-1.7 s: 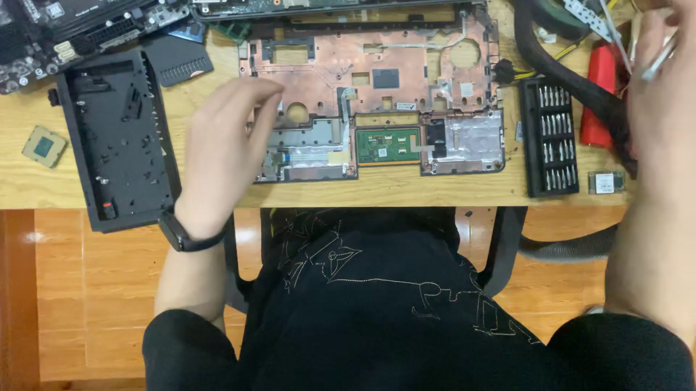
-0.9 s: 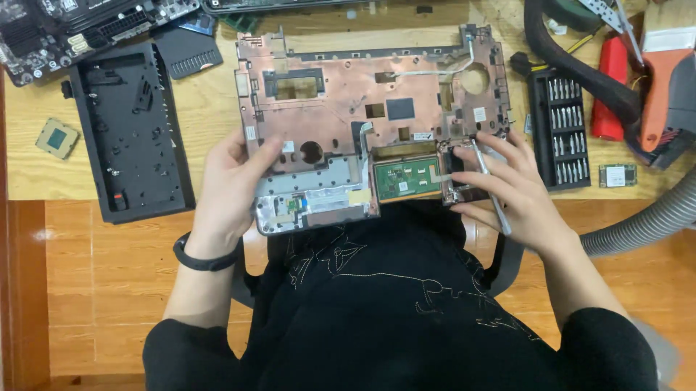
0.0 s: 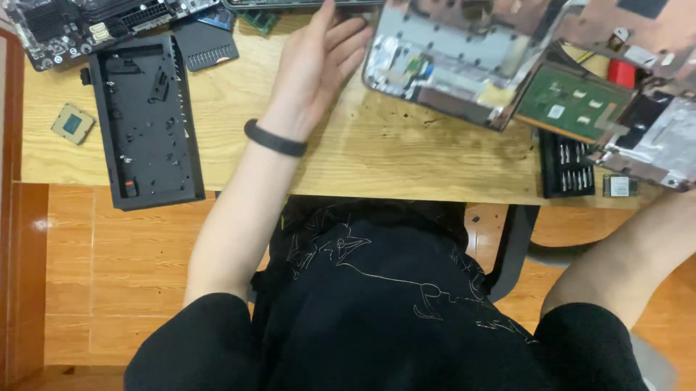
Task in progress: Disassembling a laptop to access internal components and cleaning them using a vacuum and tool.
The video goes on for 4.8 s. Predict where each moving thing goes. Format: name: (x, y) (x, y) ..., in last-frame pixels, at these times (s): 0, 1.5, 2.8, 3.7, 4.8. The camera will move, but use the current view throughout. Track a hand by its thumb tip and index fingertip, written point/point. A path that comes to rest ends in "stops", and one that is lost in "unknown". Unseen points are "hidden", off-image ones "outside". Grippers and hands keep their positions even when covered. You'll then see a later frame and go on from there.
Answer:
black laptop palmrest cover with copper underside: hidden hidden hidden (371, 62) (423, 60)
laptop base with green motherboard: (315, 3) (391, 151) (375, 156) stops
silver precision screwdriver: hidden hidden (604, 76) (577, 85) (577, 85)
left hand: (324, 9)/(345, 14) (356, 211)/(375, 220) unknown

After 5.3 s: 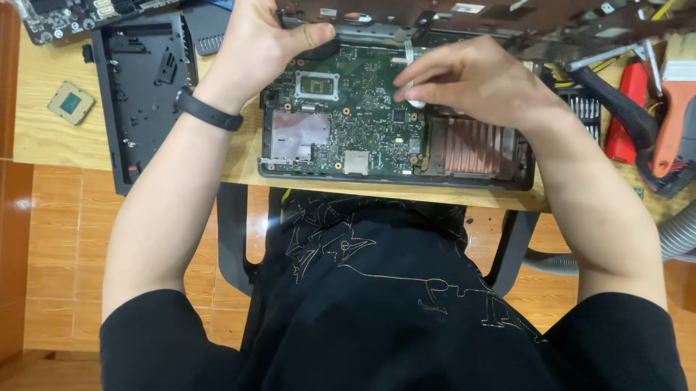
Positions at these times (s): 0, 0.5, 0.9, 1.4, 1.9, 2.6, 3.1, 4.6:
black laptop palmrest cover with copper underside: (457, 20) (467, 32) (468, 75) (455, 66) (453, 72) (444, 103) (446, 107) (457, 90)
left hand: (332, 30)/(338, 8) (337, 46)/(333, 26) (332, 76)/(355, 54) (329, 61)/(344, 40) (324, 64)/(337, 46) (322, 83)/(334, 63) (322, 93)/(337, 69) (323, 90)/(335, 57)
right hand: (410, 95)/(398, 80) (404, 104)/(399, 93) (406, 114)/(402, 103) (404, 101)/(405, 85) (408, 107)/(418, 83) (426, 129)/(409, 107) (429, 141)/(418, 108) (420, 151)/(404, 121)

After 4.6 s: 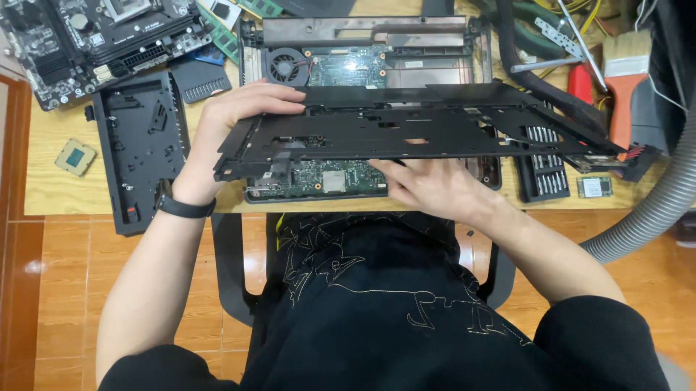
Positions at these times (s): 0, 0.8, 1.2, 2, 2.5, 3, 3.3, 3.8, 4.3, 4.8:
black laptop palmrest cover with copper underside: (408, 125) (399, 155) (398, 155) (399, 155) (396, 155) (378, 51) (369, 50) (379, 58) (362, 59) (386, 33)
left hand: (290, 137)/(298, 109) (286, 146)/(303, 118) (285, 138)/(300, 110) (286, 136)/(297, 109) (285, 141)/(297, 114) (275, 76)/(277, 58) (270, 55)/(266, 48) (274, 57)/(275, 64) (274, 55)/(276, 61) (273, 44)/(275, 41)
right hand: (391, 179)/(371, 154) (415, 179)/(411, 147) (398, 184)/(387, 148) (419, 177)/(414, 152) (408, 169)/(403, 136) (420, 99)/(403, 55) (379, 61)/(382, 48) (374, 104)/(372, 100) (379, 46)/(368, 44) (365, 93)/(354, 78)

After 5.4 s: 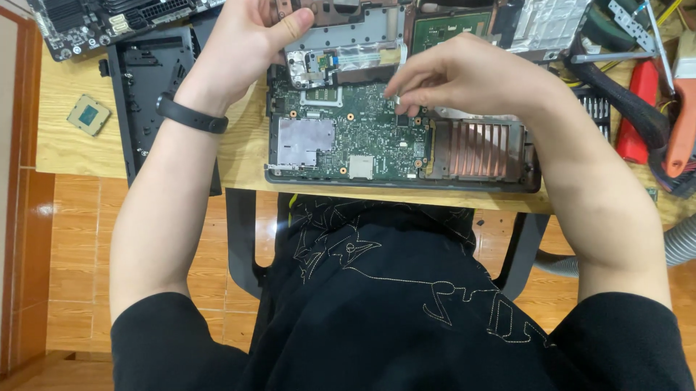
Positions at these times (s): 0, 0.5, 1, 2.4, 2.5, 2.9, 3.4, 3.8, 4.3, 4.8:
black laptop palmrest cover with copper underside: (430, 22) (431, 26) (433, 27) (426, 42) (427, 45) (425, 46) (424, 49) (426, 48) (434, 45) (450, 46)
left hand: (311, 16)/(300, 15) (308, 15)/(308, 23) (312, 20)/(311, 25) (304, 40)/(297, 36) (304, 41)/(296, 43) (304, 45)/(296, 47) (306, 46)/(299, 50) (305, 45)/(300, 49) (306, 48)/(303, 40) (318, 41)/(320, 37)
right hand: (405, 106)/(392, 97) (402, 109)/(395, 96) (397, 113)/(391, 105) (399, 145)/(393, 128) (408, 137)/(395, 120) (443, 93)/(439, 90) (440, 85)/(443, 63) (406, 118)/(405, 112) (411, 137)/(401, 128) (419, 142)/(397, 129)

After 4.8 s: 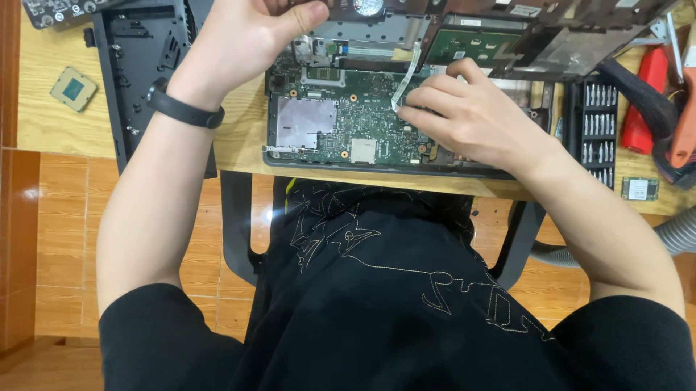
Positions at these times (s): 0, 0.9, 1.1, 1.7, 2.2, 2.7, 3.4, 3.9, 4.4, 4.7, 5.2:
black laptop palmrest cover with copper underside: (462, 22) (493, 15) (498, 13) (497, 19) (499, 14) (493, 5) (495, 17) (494, 16) (493, 16) (493, 19) (489, 28)
left hand: (322, 12)/(325, 8) outside outside (339, 3)/outside outside outside outside unknown
right hand: (425, 125)/(403, 111) (420, 134)/(400, 110) (419, 132)/(401, 110) (421, 131)/(407, 113) (418, 132)/(406, 114) (419, 132)/(405, 109) (416, 131)/(405, 110) (415, 134)/(406, 113) stops

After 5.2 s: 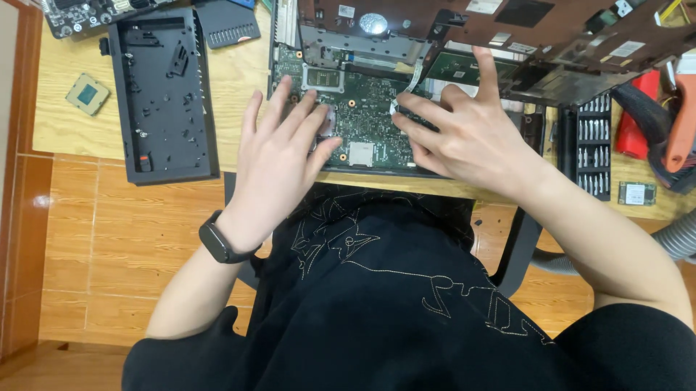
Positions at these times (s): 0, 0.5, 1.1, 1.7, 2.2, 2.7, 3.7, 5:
black laptop palmrest cover with copper underside: (484, 33) (482, 35) (484, 34) (481, 36) (482, 39) (480, 37) (478, 42) (479, 48)
left hand: (336, 139)/(323, 109) (337, 175)/(314, 119) (331, 142)/(300, 89) (362, 142)/(344, 95) (382, 140)/(359, 97) (383, 145)/(359, 95) (404, 79)/(395, 49) (340, 9)/(331, 7)
right hand: (413, 140)/(401, 118) (416, 141)/(403, 118) (415, 144)/(403, 120) (415, 139)/(403, 119) (416, 142)/(406, 120) (414, 141)/(405, 120) (416, 142)/(422, 136) (413, 144)/(402, 127)

